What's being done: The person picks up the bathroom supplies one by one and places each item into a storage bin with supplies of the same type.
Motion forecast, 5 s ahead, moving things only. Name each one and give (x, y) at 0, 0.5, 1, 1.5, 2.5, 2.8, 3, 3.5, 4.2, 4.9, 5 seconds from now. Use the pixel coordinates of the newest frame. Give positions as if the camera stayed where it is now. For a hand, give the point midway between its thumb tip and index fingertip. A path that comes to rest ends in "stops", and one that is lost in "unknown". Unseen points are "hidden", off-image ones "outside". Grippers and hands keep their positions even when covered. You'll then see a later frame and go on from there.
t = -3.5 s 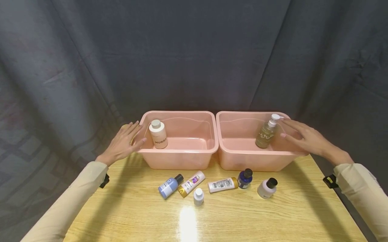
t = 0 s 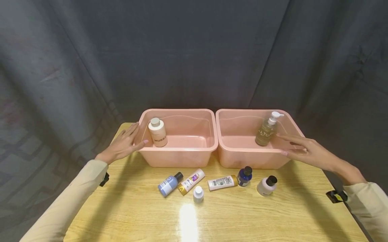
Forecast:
right hand: (286, 146) (285, 149) (284, 151) (286, 159) (279, 171) (278, 174) (275, 175) (273, 179) (274, 182) stops

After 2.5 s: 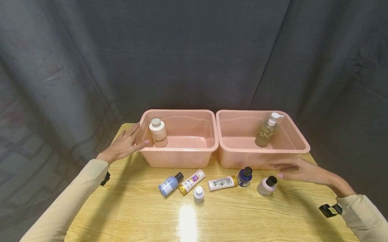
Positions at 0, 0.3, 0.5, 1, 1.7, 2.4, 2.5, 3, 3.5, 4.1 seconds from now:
right hand: (279, 171) (277, 174) (275, 175) (273, 179) (274, 182) (274, 184) (274, 184) (273, 184) (273, 180) (272, 178)

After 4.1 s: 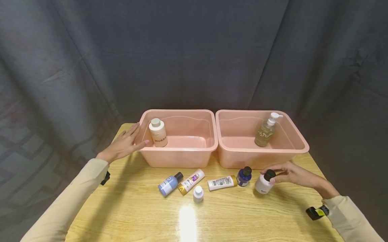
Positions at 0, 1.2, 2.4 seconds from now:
pale pink bottle with black cap: (265, 182) (261, 171) (250, 159)
right hand: (271, 178) (268, 165) (256, 151)

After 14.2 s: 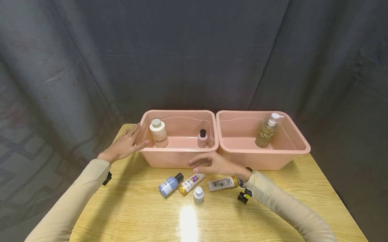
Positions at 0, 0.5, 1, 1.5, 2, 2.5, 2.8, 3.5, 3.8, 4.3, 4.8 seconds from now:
small white bottle with white cap: (199, 196) (199, 196) (199, 196) (199, 196) (199, 196) (198, 195) (198, 195) (198, 194) (198, 193) (198, 186) (196, 182)
right hand: (194, 169) (195, 177) (196, 182) (197, 190) (198, 194) (200, 196) (200, 195) (199, 193) (199, 192) (199, 185) (198, 179)

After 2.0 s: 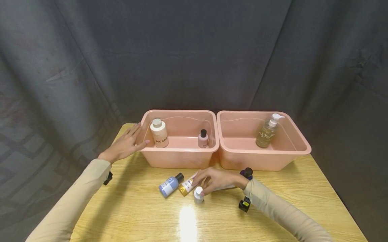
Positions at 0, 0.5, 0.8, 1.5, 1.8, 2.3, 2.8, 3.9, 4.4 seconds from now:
small white bottle with white cap: (199, 196) (199, 195) (199, 195) (199, 194) (198, 193) (198, 186) (197, 182) (194, 173) (194, 168)
right hand: (198, 194) (201, 196) (200, 196) (200, 194) (200, 192) (199, 185) (198, 180) (196, 169) (196, 164)

